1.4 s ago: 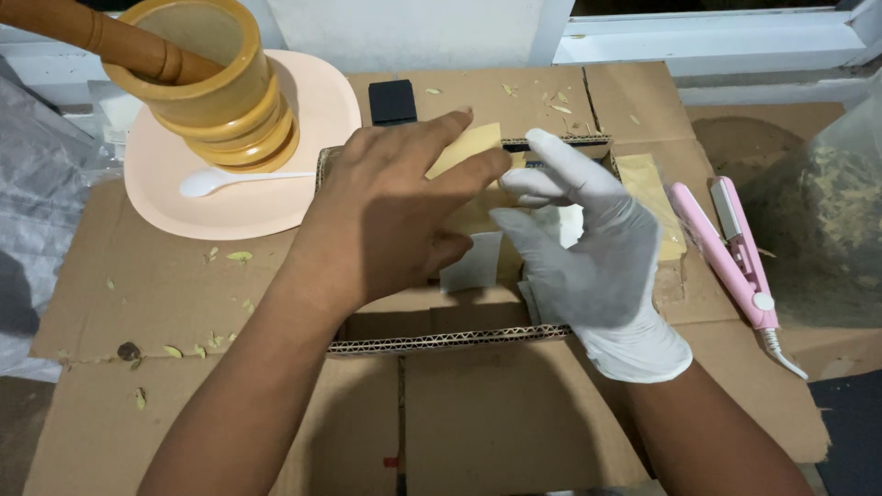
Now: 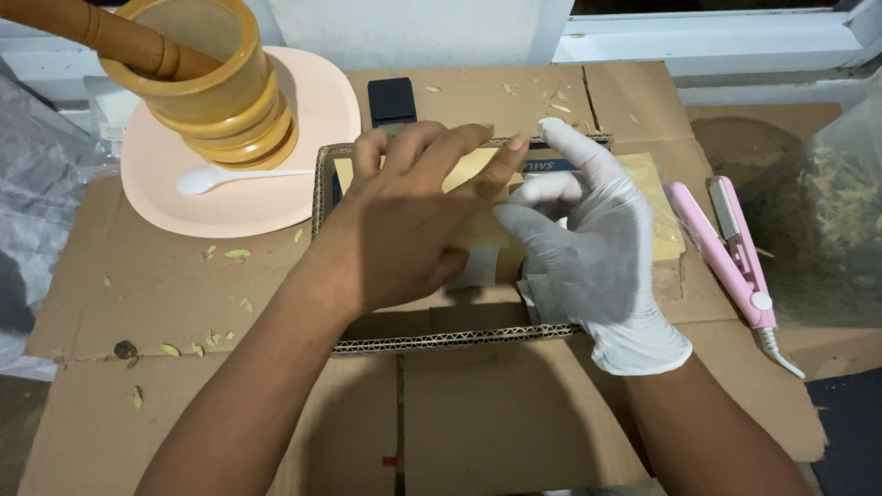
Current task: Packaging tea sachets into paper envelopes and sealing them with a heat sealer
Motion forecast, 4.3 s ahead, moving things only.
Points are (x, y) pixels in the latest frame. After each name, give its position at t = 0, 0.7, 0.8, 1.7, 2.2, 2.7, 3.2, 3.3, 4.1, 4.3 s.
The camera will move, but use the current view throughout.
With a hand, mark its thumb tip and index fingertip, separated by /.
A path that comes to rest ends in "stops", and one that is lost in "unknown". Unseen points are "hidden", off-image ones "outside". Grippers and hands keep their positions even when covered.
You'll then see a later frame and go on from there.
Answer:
tan paper envelope: (448, 193) (448, 205) (449, 206) (475, 192) (468, 186) (474, 190) (470, 206) stops
left hand: (446, 244)/(522, 145) (462, 222)/(473, 167) (460, 222)/(467, 169) (471, 280)/(519, 120) (464, 241)/(502, 113) (478, 257)/(488, 107) (454, 240)/(499, 118) (449, 216)/(500, 120) (472, 265)/(479, 137) (463, 275)/(488, 147)
right hand: (505, 209)/(546, 124) (504, 216)/(544, 122) (503, 216)/(547, 122) (532, 195)/(564, 125) (518, 213)/(558, 115) (522, 202)/(561, 112) (490, 231)/(535, 116) (494, 224)/(533, 114) (471, 258)/(541, 105) (469, 272)/(524, 126)

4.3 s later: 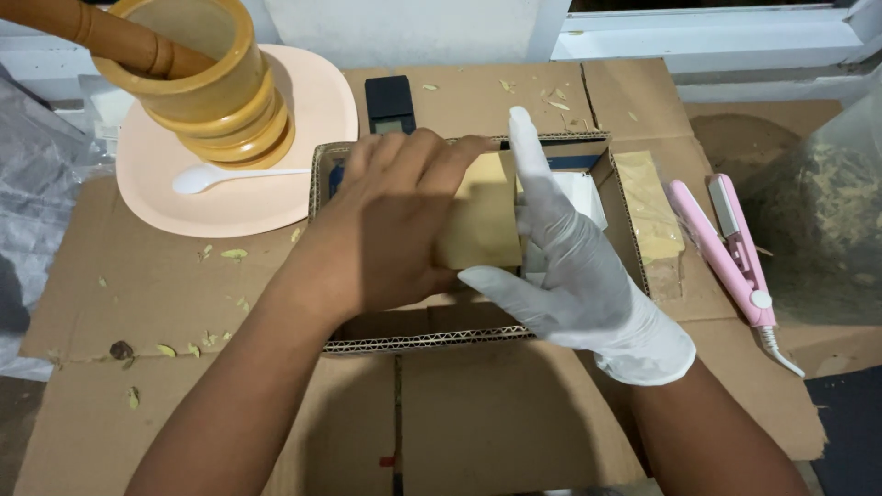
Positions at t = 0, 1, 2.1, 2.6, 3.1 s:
tan paper envelope: (469, 211) (472, 206) (424, 202) (423, 210) (425, 224)
left hand: (461, 275)/(486, 145) (468, 287)/(470, 145) (441, 267)/(436, 133) (452, 276)/(472, 188) (447, 273)/(463, 192)
right hand: (467, 272)/(523, 123) (473, 253)/(535, 122) (478, 250)/(529, 124) (471, 253)/(509, 130) (465, 258)/(512, 130)

